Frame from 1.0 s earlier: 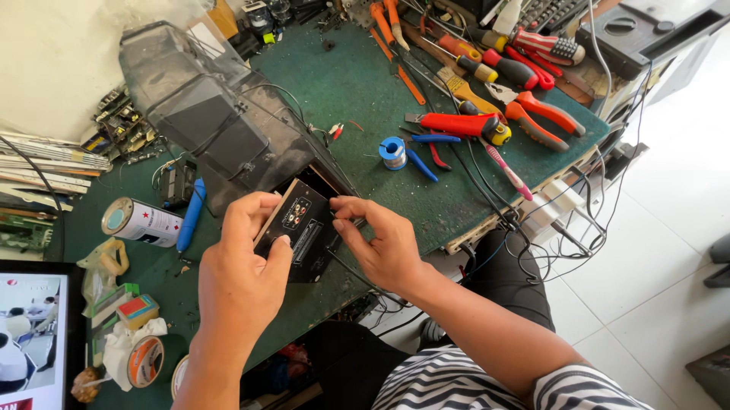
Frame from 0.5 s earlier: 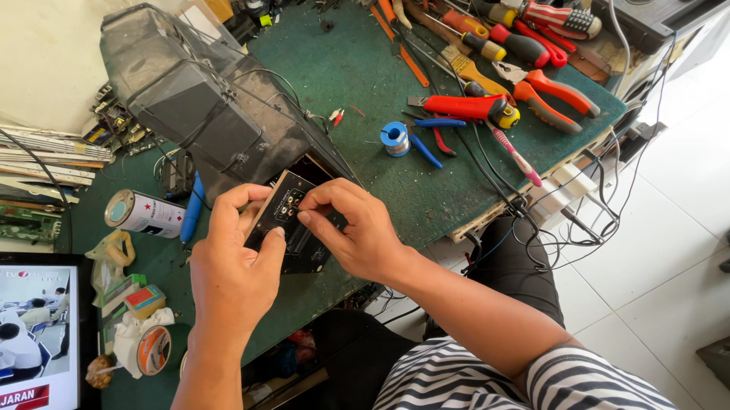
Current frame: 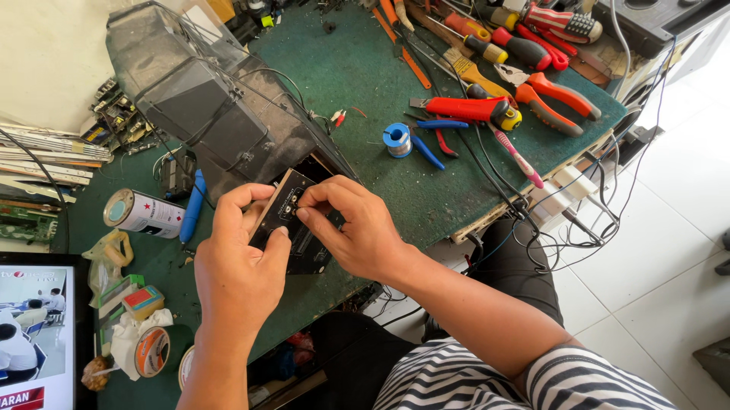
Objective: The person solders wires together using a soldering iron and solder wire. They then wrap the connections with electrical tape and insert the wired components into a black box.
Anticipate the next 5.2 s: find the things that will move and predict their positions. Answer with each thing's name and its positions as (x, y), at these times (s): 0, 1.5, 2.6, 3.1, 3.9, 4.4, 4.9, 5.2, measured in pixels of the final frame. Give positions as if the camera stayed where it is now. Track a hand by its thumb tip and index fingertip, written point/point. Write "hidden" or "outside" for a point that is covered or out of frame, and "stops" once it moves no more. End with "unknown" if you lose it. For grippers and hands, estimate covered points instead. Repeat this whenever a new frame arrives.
black speaker back panel with RCA jacks: (294, 222) (299, 209) (298, 210) (298, 207) (307, 210) (310, 191) (298, 206) (298, 207)
yellow and black screwdriver: (469, 41) (469, 41) (469, 41) (469, 41) (486, 24) (473, 185) (415, 238) (389, 235)
left hand: (277, 236)/(269, 198) (289, 227)/(280, 187) (281, 231)/(271, 189) (278, 229)/(280, 192) (294, 221)/(298, 186) (300, 187)/(302, 148) (280, 227)/(283, 189) (281, 226)/(283, 189)
right hand: (301, 208)/(305, 208) (305, 203)/(308, 199) (306, 210)/(319, 204) (497, 126)/(497, 108) (474, 42)/(501, 20) (484, 199)/(479, 193) (434, 254)/(437, 235) (408, 248)/(414, 236)

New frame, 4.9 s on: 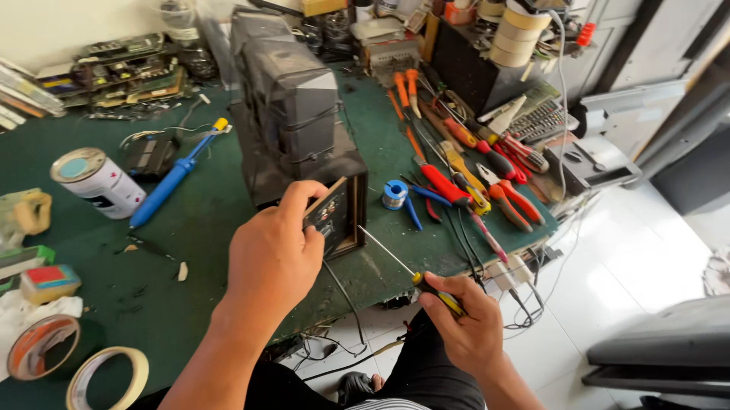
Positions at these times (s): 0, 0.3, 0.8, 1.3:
yellow and black screwdriver: (416, 278) (397, 269) stops
right hand: (424, 297)/(429, 282) (405, 286)/(412, 277) (402, 282)/(405, 267) (404, 283)/(406, 270)

